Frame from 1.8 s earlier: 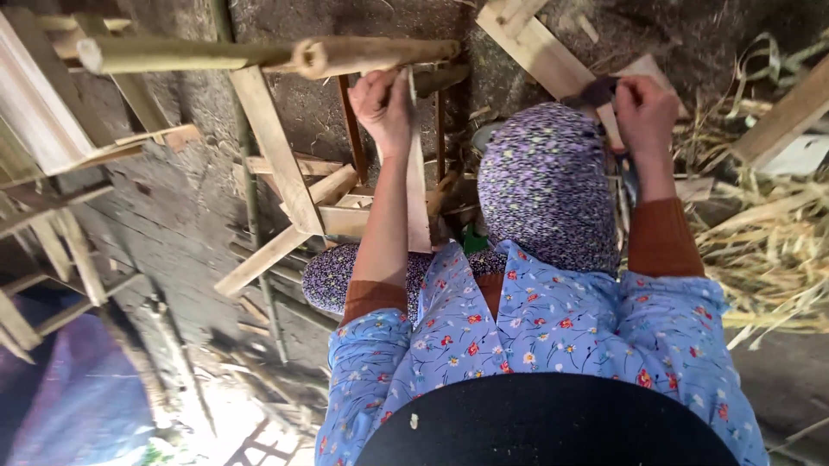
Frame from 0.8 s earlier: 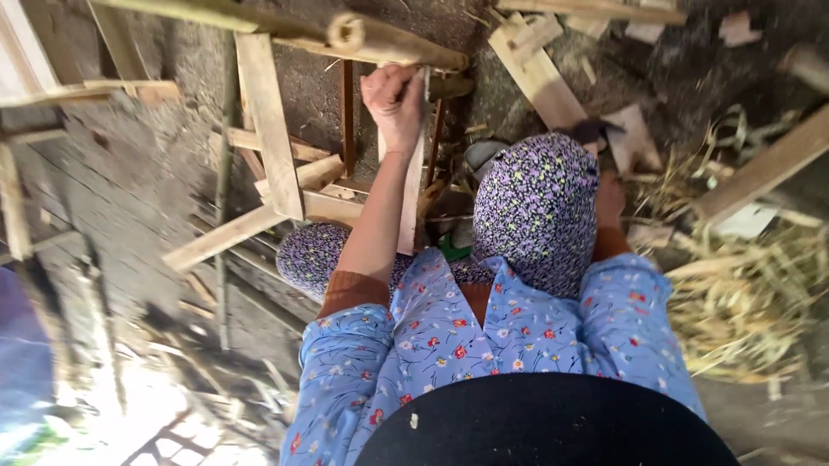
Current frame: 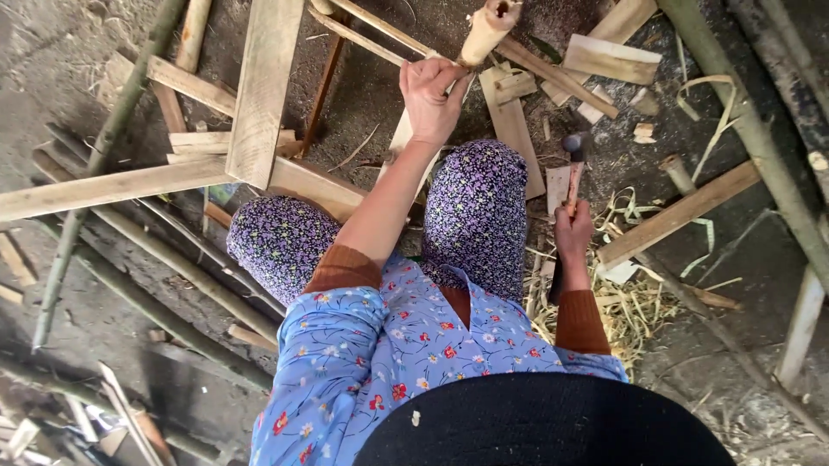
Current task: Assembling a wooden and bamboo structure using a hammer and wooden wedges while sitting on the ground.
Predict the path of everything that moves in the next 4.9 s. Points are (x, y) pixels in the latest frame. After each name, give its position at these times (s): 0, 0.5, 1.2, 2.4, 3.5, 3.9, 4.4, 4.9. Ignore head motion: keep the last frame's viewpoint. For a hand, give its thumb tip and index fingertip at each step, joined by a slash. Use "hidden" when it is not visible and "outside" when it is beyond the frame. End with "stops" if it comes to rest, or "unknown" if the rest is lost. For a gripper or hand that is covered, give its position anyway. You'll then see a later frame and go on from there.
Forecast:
claw hammer with wooden handle: (571, 201) (555, 174) (527, 144) (511, 135) (502, 136) (509, 139) stops
right hand: (562, 207)/(567, 206) (531, 184)/(550, 178) (518, 163)/(530, 144) (509, 159)/(521, 125) (504, 163)/(511, 127) (509, 167)/(520, 130) stops

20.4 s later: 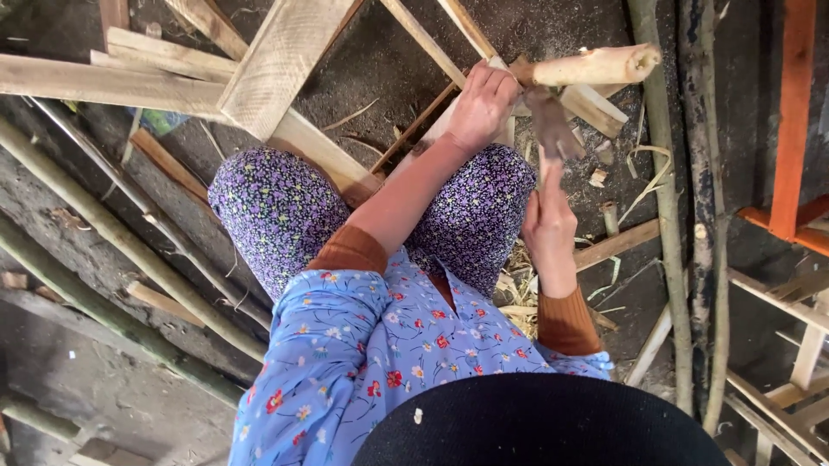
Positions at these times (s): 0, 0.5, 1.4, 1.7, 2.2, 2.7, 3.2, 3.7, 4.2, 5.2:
claw hammer with wooden handle: (548, 168) (544, 164) (560, 179) (552, 182) (552, 186) (555, 187) (546, 168) (549, 165) (548, 174) (555, 172)
left hand: (511, 91)/(509, 91) (510, 89)/(509, 91) (526, 101)/(528, 89) (529, 101)/(529, 91) (521, 110)/(529, 90) (514, 129)/(507, 55) (511, 114)/(496, 50) (497, 112)/(498, 50) (512, 111)/(497, 49) (501, 120)/(496, 49)
right hand: (535, 189)/(556, 156) (534, 187)/(556, 152) (543, 201)/(578, 167) (537, 203)/(570, 170) (536, 208)/(567, 177) (541, 208)/(563, 175) (555, 191)/(550, 164) (566, 187)/(550, 163) (565, 184)/(545, 167) (554, 182)/(561, 157)

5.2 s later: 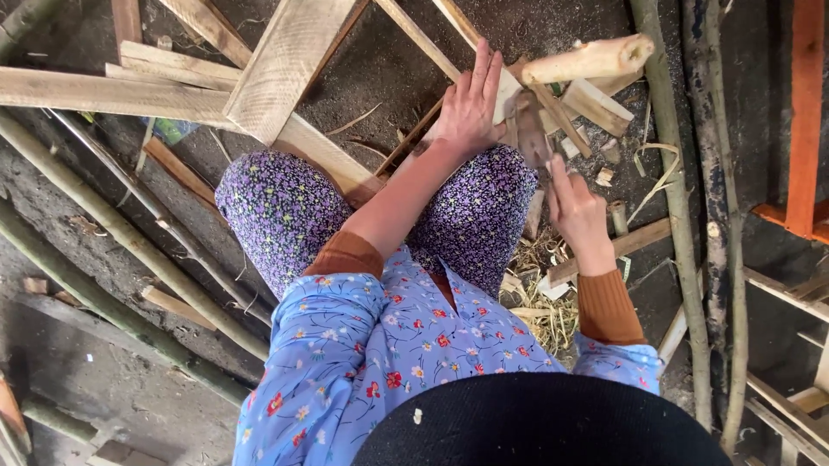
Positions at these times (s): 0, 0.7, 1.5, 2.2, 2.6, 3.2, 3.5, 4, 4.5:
claw hammer with wooden handle: (554, 172) (574, 188) (565, 182) (553, 171) (556, 178) (556, 177) (560, 175) (552, 168) (564, 216)
right hand: (553, 182)/(559, 157) (564, 194)/(567, 170) (557, 191)/(562, 169) (551, 185)/(554, 166) (552, 189)/(555, 169) (547, 186)/(557, 160) (550, 188)/(560, 163) (544, 183)/(557, 153) (554, 222)/(582, 202)

